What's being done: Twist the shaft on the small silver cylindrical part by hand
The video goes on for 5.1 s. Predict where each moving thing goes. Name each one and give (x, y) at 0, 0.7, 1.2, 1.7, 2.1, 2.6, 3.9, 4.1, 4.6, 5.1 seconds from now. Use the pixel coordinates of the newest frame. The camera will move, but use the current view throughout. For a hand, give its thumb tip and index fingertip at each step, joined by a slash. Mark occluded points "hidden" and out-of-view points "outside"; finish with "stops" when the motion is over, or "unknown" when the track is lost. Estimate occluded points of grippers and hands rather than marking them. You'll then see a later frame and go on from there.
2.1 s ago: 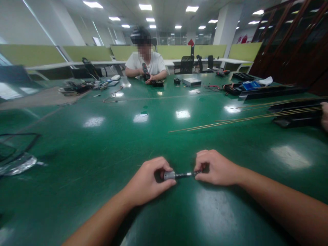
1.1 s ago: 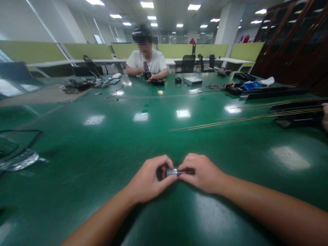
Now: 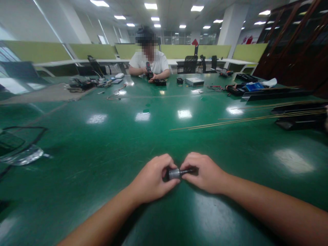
small dark metal nut: (182, 173) (183, 174) (184, 174) (185, 173) (188, 171) (196, 169) (181, 172) stops
right hand: (184, 177)/(182, 174) (185, 178)/(183, 175) (186, 179)/(184, 175) (187, 177)/(186, 175) (190, 176)/(189, 174) (199, 172)/(198, 171) (182, 179)/(181, 175) (184, 182)/(180, 173) (185, 179)/(181, 174) (184, 178)/(182, 176)

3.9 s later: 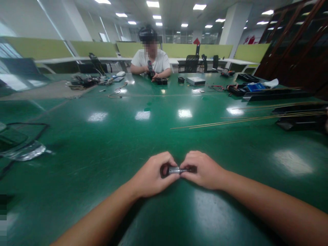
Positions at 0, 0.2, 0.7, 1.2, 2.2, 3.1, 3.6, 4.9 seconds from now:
small dark metal nut: (181, 170) (182, 170) (182, 170) (182, 171) (186, 171) (191, 170) (197, 168) (181, 171)
right hand: (182, 176)/(181, 173) (184, 179)/(181, 171) (185, 176)/(181, 171) (184, 176)/(183, 173) (189, 175)/(187, 174) (194, 173)/(192, 173) (200, 170)/(199, 170) (183, 175)/(181, 173)

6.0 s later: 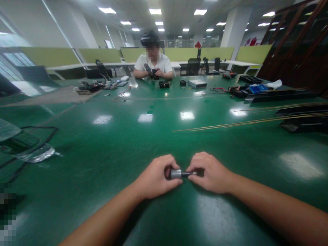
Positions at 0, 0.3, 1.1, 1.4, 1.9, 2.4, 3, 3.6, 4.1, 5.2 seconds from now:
small dark metal nut: (188, 174) (190, 174) (203, 167) (200, 172) (184, 173) (184, 172) (185, 173) (186, 173) (190, 173) (201, 171)
right hand: (190, 178)/(188, 176) (192, 177)/(190, 175) (206, 171)/(204, 171) (203, 175)/(202, 174) (185, 178)/(185, 175) (186, 177)/(187, 173) (186, 177)/(185, 174) (189, 178)/(188, 176) (192, 178)/(191, 176) (204, 174)/(204, 173)

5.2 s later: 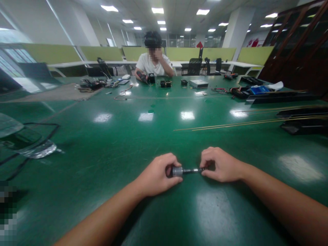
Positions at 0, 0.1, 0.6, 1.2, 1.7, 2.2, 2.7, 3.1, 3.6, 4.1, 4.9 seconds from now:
small dark metal nut: (201, 170) (201, 169) (185, 170) (186, 171) (185, 171) (186, 171) (188, 171) (190, 171) (193, 171) (195, 170) (203, 169)
right hand: (204, 173)/(204, 172) (201, 174)/(202, 173) (185, 175)/(184, 173) (187, 174)/(185, 171) (187, 176)/(184, 173) (188, 175)/(186, 173) (190, 175)/(187, 174) (192, 175)/(190, 174) (195, 175)/(194, 173) (198, 175)/(196, 173) (205, 172)/(205, 171)

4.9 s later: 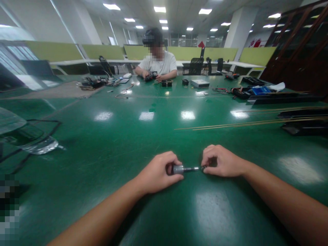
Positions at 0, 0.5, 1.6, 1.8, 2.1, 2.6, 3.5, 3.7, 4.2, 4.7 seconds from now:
silver cylindrical part with dark shaft: (180, 169) (181, 169) (182, 168) (182, 168) (182, 169) (182, 169) (182, 169) (181, 168) (182, 169) (174, 168)
small dark metal nut: (203, 168) (186, 169) (188, 169) (188, 169) (189, 169) (191, 169) (199, 168) (202, 167) (192, 169) (180, 168)
left hand: (181, 177)/(180, 170) (181, 176)/(181, 169) (184, 175)/(180, 169) (183, 175)/(180, 170) (184, 175)/(181, 170) (184, 175)/(180, 169) (183, 175)/(181, 169) (183, 175)/(181, 170) (183, 176)/(181, 170) (174, 174)/(173, 167)
right hand: (205, 171)/(205, 170) (189, 173)/(187, 172) (190, 173)/(187, 172) (191, 173)/(187, 172) (192, 173)/(188, 172) (194, 173)/(192, 172) (203, 171)/(200, 170) (206, 170)/(204, 168) (193, 174)/(192, 172) (180, 171)/(177, 169)

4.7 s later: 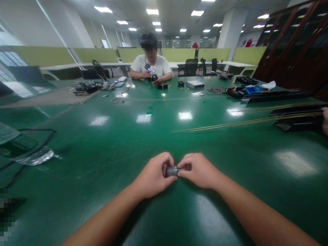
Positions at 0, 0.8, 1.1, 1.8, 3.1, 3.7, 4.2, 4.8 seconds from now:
silver cylindrical part with dark shaft: (173, 171) (174, 171) (174, 172) (173, 173) (173, 173) (173, 173) (174, 173) (163, 168)
small dark metal nut: (179, 170) (179, 172) (179, 172) (179, 173) (187, 172) (197, 170) (179, 172) (169, 168)
left hand: (174, 177)/(173, 170) (176, 177)/(175, 172) (175, 178)/(174, 172) (174, 180)/(173, 173) (175, 179)/(173, 173) (176, 180)/(173, 172) (175, 178)/(173, 172) (163, 175)/(166, 166)
right hand: (179, 173)/(177, 172) (180, 176)/(179, 175) (180, 176)/(178, 174) (181, 177)/(180, 176) (189, 176)/(189, 175) (199, 175)/(198, 172) (181, 177)/(180, 173) (169, 172)/(168, 170)

